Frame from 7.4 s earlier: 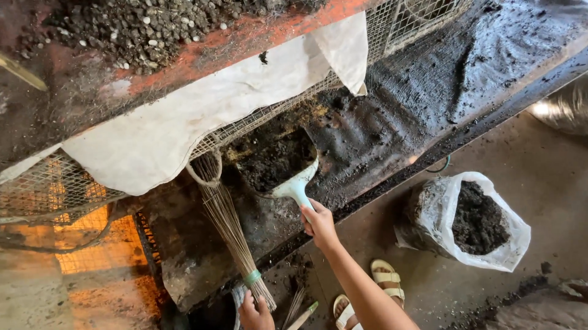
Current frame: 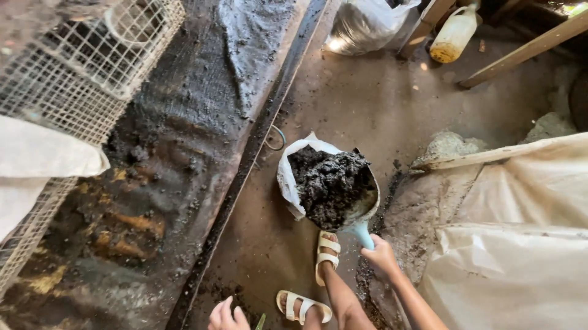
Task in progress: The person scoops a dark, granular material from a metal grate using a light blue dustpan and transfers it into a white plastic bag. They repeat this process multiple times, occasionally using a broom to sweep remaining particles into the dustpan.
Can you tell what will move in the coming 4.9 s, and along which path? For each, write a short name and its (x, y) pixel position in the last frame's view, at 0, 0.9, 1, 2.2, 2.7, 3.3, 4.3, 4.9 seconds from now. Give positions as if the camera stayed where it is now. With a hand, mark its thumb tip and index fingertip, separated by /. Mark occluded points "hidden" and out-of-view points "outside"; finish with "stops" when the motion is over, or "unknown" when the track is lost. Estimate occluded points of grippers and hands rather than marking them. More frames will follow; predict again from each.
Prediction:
light blue dustpan: (344, 195) (335, 165) (336, 163) (327, 165) (332, 146) (323, 170) (324, 181) (325, 177)
left hand: (237, 305)/(230, 296) (304, 210)/(302, 204) (304, 208)/(303, 201) (310, 207)/(311, 207) (308, 214)/(309, 218) (287, 191)/(288, 189) (293, 179)/(291, 179) (285, 195)/(285, 192)
right hand: (364, 251)/(363, 247) (374, 191)/(374, 184) (374, 189)/(375, 183) (363, 187)/(359, 181) (357, 165)/(355, 166) (354, 194)/(352, 189) (349, 203)/(345, 195) (358, 199)/(353, 191)

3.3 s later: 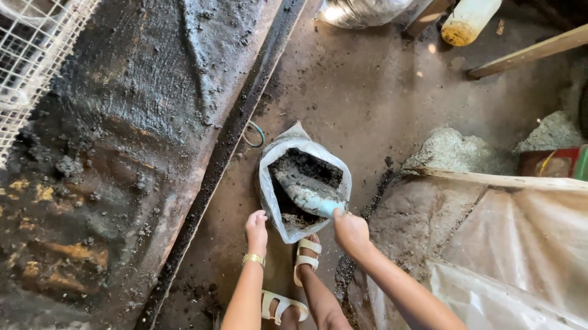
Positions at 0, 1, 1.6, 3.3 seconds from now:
light blue dustpan: (308, 191) (307, 204) (309, 199) (311, 231)
left hand: (263, 214)/(265, 210) (272, 194)/(270, 193) (261, 216)/(262, 211) outside
right hand: (341, 223)/(340, 216) (335, 234)/(332, 223) (346, 229)/(341, 218) (322, 256)/(322, 257)

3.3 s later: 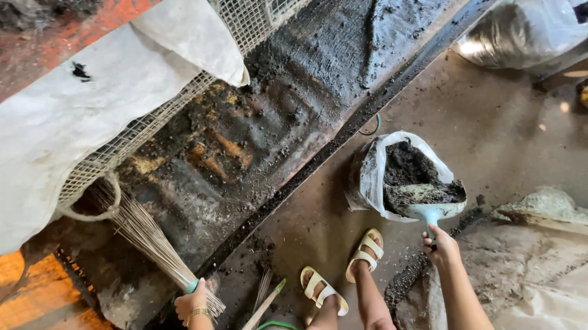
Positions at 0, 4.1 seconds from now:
light blue dustpan: (425, 200) (274, 103)
stick hand broom: (154, 241) (192, 189)
left hand: (201, 278)/(184, 304) (314, 265)/(306, 265)
right hand: (429, 224)/(427, 227) (297, 136)/(289, 132)

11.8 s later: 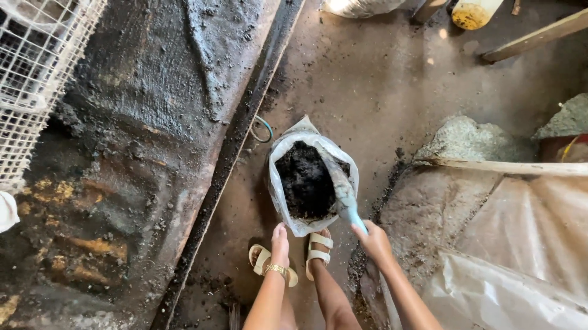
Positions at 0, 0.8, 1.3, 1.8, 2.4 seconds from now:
light blue dustpan: (340, 186) (358, 189) (289, 192) (94, 193) (63, 212)
left hand: (282, 226)/(283, 221) (263, 280)/(266, 275) (253, 327)/(255, 326) (249, 325)/(236, 317) outside
right hand: (352, 224)/(357, 223) (373, 240)/(364, 244) (314, 254)/(310, 257) (143, 228)/(142, 236) (110, 228)/(107, 240)

